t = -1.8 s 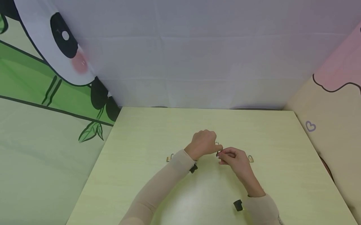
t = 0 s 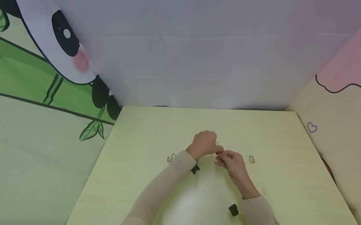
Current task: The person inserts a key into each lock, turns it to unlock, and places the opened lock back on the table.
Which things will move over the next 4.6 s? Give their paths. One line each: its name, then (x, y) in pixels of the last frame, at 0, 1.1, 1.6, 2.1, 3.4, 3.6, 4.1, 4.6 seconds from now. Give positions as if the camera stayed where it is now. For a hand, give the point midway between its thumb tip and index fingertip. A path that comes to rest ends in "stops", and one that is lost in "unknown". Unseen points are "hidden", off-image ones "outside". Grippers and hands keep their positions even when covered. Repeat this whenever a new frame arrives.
left hand: (210, 146) (209, 148) (209, 148) (208, 149) (207, 149) (207, 150) (211, 152) (213, 156)
right hand: (212, 154) (211, 154) (210, 154) (210, 156) (207, 156) (208, 157) (221, 157) (225, 159)

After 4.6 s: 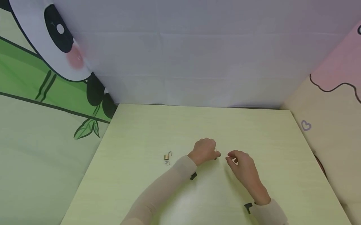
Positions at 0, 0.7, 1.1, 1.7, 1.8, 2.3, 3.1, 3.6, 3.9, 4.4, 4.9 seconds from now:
left hand: (210, 154) (208, 158) (209, 157) (217, 155) (221, 155) (236, 155) (242, 155) (242, 155) (241, 157) (238, 157) (235, 156)
right hand: (222, 157) (225, 159) (228, 160) (242, 162) (245, 165) (256, 174) (259, 183) (258, 187) (256, 188) (258, 189) (255, 186)

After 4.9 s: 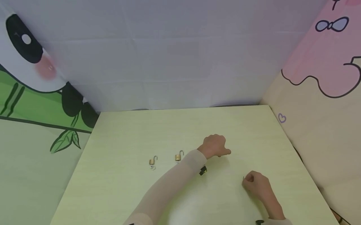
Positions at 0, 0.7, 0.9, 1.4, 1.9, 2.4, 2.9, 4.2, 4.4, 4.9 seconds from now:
small silver key with ring: (244, 178) (231, 168) (229, 164) (227, 159) (227, 159) (225, 158) (224, 158) hidden hidden hidden
right hand: (239, 180) (226, 166) (224, 162) (223, 159) (223, 158) (220, 157) (218, 157) (227, 158) (228, 157) (223, 157)

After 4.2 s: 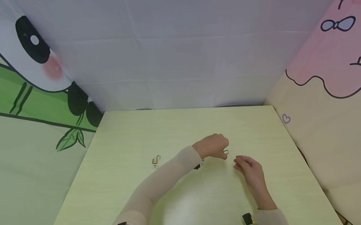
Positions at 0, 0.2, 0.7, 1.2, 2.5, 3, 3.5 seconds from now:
right hand: (230, 158) (231, 157) (226, 157) (223, 158) (223, 161) (228, 161) (231, 162)

